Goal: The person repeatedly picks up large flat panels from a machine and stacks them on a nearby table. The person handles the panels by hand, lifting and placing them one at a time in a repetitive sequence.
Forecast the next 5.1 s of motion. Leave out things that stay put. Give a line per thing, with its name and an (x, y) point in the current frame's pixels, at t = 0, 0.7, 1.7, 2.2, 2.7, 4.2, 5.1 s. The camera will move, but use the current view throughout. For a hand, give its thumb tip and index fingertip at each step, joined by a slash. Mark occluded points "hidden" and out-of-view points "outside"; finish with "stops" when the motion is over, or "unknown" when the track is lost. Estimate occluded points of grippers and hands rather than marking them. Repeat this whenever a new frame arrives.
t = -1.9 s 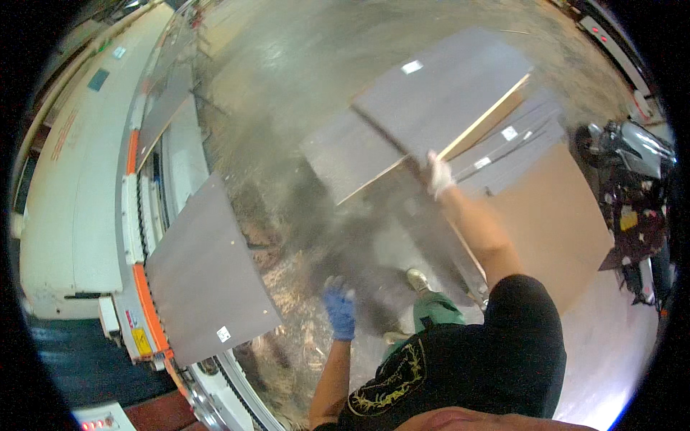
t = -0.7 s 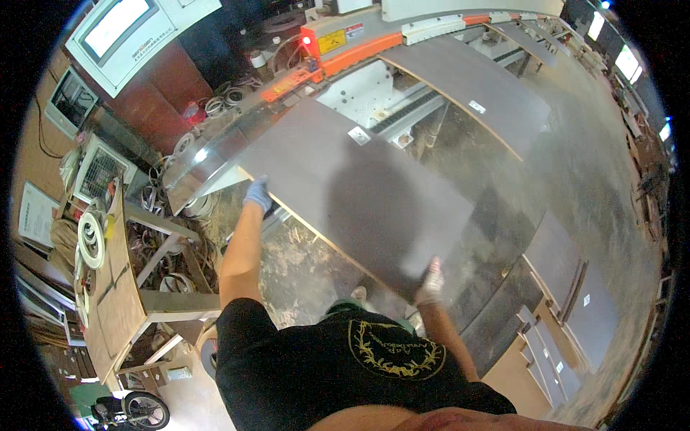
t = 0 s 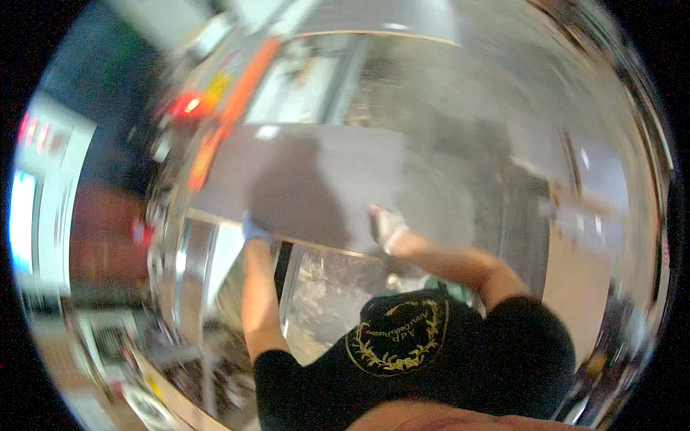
grey laminated panel with white label: (302, 185) (459, 14) stops
grey laminated panel with white label: (598, 178) (598, 178) (611, 177) (598, 172) (549, 154) outside outside
grey laminated panel with white label: hidden hidden hidden (600, 158) (600, 158) (600, 158) (568, 184)
left hand: (249, 208)/(260, 198) (445, 206)/(435, 185) (566, 178)/(559, 181) (505, 184)/(498, 188) (401, 202)/(396, 206) (363, 167)/(341, 161) (526, 184)/(517, 192)
right hand: (371, 207)/(372, 210) (543, 307)/(535, 302) (530, 309)/(522, 297) (603, 243)/(610, 247) (558, 178)/(549, 182) (548, 169)/(539, 173) (576, 213)/(574, 214)

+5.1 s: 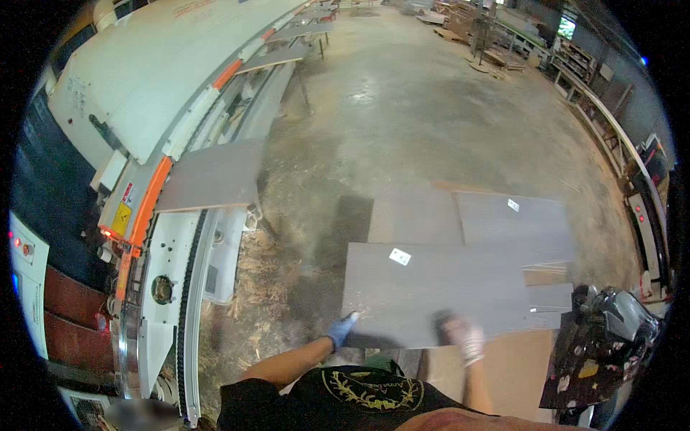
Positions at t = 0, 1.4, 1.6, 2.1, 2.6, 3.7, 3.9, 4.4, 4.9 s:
grey laminated panel with white label: (437, 293) (179, 291) (177, 279) (247, 112) stops
grey laminated panel with white label: (515, 226) (515, 226) (515, 226) (497, 220) (431, 250) (176, 312) (176, 305) (182, 269) (271, 97)
long grey laminated panel: (415, 215) (415, 215) (415, 215) (415, 215) (415, 215) (415, 215) (415, 215) (415, 215) (440, 218)
left hand: (359, 313)/(361, 316) (157, 306)/(167, 299) (151, 295)/(161, 288) (234, 317)/(215, 307) (370, 293)/(369, 295) (161, 331)/(165, 330) (155, 323)/(164, 318) (151, 283)/(161, 278) (217, 320)/(207, 313)
right hand: (452, 326)/(454, 325) (231, 298)/(239, 297) (232, 279)/(231, 283) (459, 250)/(457, 257) (387, 307)/(384, 311) (259, 325)/(260, 325) (258, 324)/(271, 319) (246, 270)/(249, 272) (387, 235)/(382, 236)

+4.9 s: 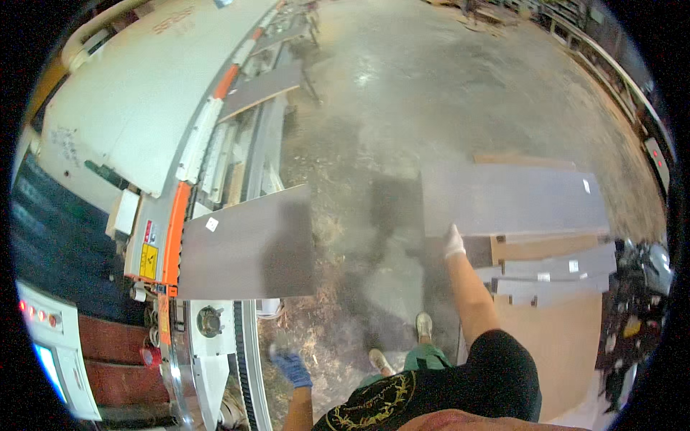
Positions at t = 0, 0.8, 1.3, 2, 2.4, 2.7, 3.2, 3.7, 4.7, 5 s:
long grey laminated panel: (512, 199) (374, 300) (248, 357) (278, 342) (322, 341) (326, 283) (319, 77) stops
grey laminated panel with white label: hidden (539, 201) (539, 201) (539, 201) (539, 201) (539, 201) (556, 240) (490, 308) (257, 358) (249, 348)
left hand: (288, 350)/(276, 345) (269, 359)/(273, 354) (215, 359)/(218, 355) (207, 333)/(216, 321) (203, 310)/(215, 303) (230, 309)/(225, 308) (357, 341)/(341, 330) (428, 340)/(427, 334) (227, 362)/(232, 354) (219, 358)/(226, 351)
right hand: (453, 221)/(446, 222) (524, 298)/(515, 288) (372, 365)/(363, 359) (340, 366)/(345, 360) (328, 352)/(327, 345) (417, 344)/(414, 338) (507, 261)/(503, 262) (520, 322)/(505, 315) (313, 378)/(308, 379) (303, 382)/(300, 380)

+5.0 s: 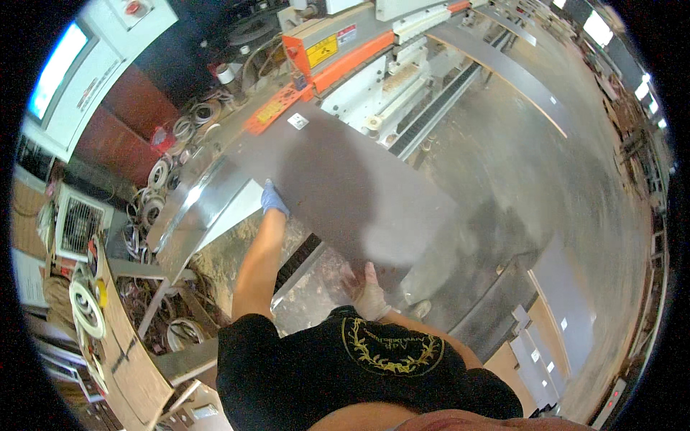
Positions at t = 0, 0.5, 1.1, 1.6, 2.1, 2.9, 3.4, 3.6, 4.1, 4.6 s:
grey laminated panel with white label: (345, 189) (389, 151) (457, 102) hidden hidden hidden hidden hidden hidden hidden
left hand: (268, 179)/(279, 178) (305, 131)/(320, 131) (514, 131)/(514, 119) (576, 95)/(577, 89) (575, 83)/(573, 81) (557, 72)/(553, 72) (561, 54)/(559, 54) (562, 49)/(560, 49) (551, 45)/(549, 45) (552, 37)/(551, 37)
right hand: (372, 265)/(357, 262) (392, 225)/(377, 229) (543, 210)/(540, 210) (573, 211)/(569, 213) (594, 127)/(592, 128) (590, 99)/(590, 100) (590, 88)/(589, 88) (588, 82)/(587, 83) (578, 58)/(578, 58) (574, 49)/(573, 49)

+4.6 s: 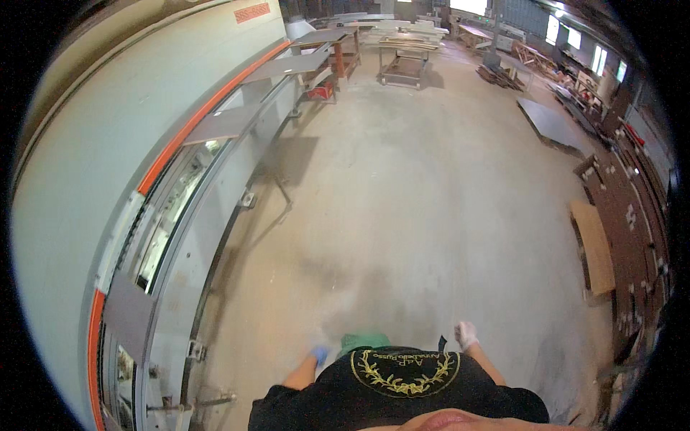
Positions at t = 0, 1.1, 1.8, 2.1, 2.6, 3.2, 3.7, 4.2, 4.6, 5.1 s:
small grey laminated panel: hidden hidden (324, 31) (324, 31) (324, 31) (325, 32) (330, 31) (347, 36) (349, 42) (358, 35)
large grey laminated panel: hidden (330, 34) (330, 34) (330, 34) (332, 44) (333, 46) (335, 46) (333, 45) (346, 51) (354, 36)
left hand: (318, 348)/(314, 348) (343, 173)/(342, 179) (351, 52)/(345, 50) (335, 42)/(329, 41) (333, 46)/(327, 44) (347, 45)/(346, 49) (352, 46)/(351, 51) (356, 45)/(355, 50) (370, 45)/(371, 49) (390, 40)/(394, 45)
right hand: (455, 320)/(452, 324) (403, 104)/(402, 106) (392, 65)/(392, 67) (366, 41)/(366, 42) (346, 38)/(346, 37) (328, 38)/(328, 42) (326, 37)/(326, 41) (331, 39)/(327, 40) (314, 46)/(312, 50) (324, 41)/(324, 45)

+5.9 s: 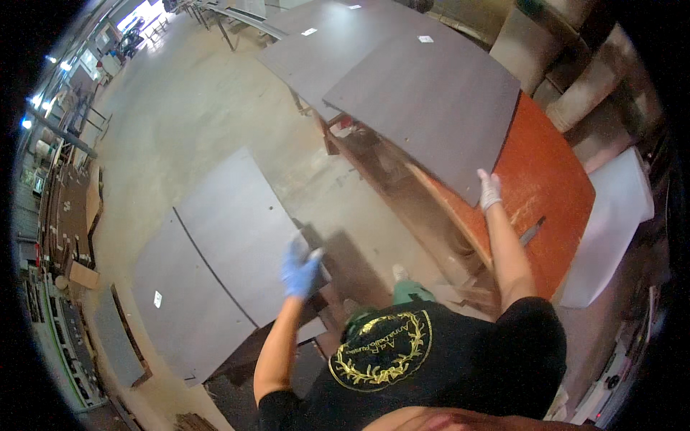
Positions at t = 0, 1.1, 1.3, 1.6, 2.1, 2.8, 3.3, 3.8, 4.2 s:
grey laminated panel with white label: (283, 9) (283, 9) (283, 9) (283, 9) (283, 9) (283, 9) (283, 9) (283, 9) (326, 21)
large grey laminated panel: (431, 102) (213, 282) (219, 274) (148, 307) (148, 307) (148, 307) hidden hidden hidden
large grey laminated panel: (334, 48) (334, 48) (334, 48) (334, 48) (349, 58) (218, 237) (143, 275) (139, 262) (139, 262)
left hand: (318, 252)/(300, 235) (197, 369)/(202, 371) (190, 347)/(176, 348) (256, 273)/(229, 254) (299, 158)/(303, 161) (181, 389)/(184, 380) (206, 301)/(178, 298) (291, 88)/(285, 92) (320, 92)/(324, 96)
right hand: (480, 171)/(486, 172) (371, 229)/(362, 225) (333, 285)/(329, 284) (383, 199)/(379, 196) (450, 105)/(448, 104) (411, 101)/(402, 115) (317, 154)/(317, 152) (348, 67)/(347, 69) (398, 60)/(396, 60)

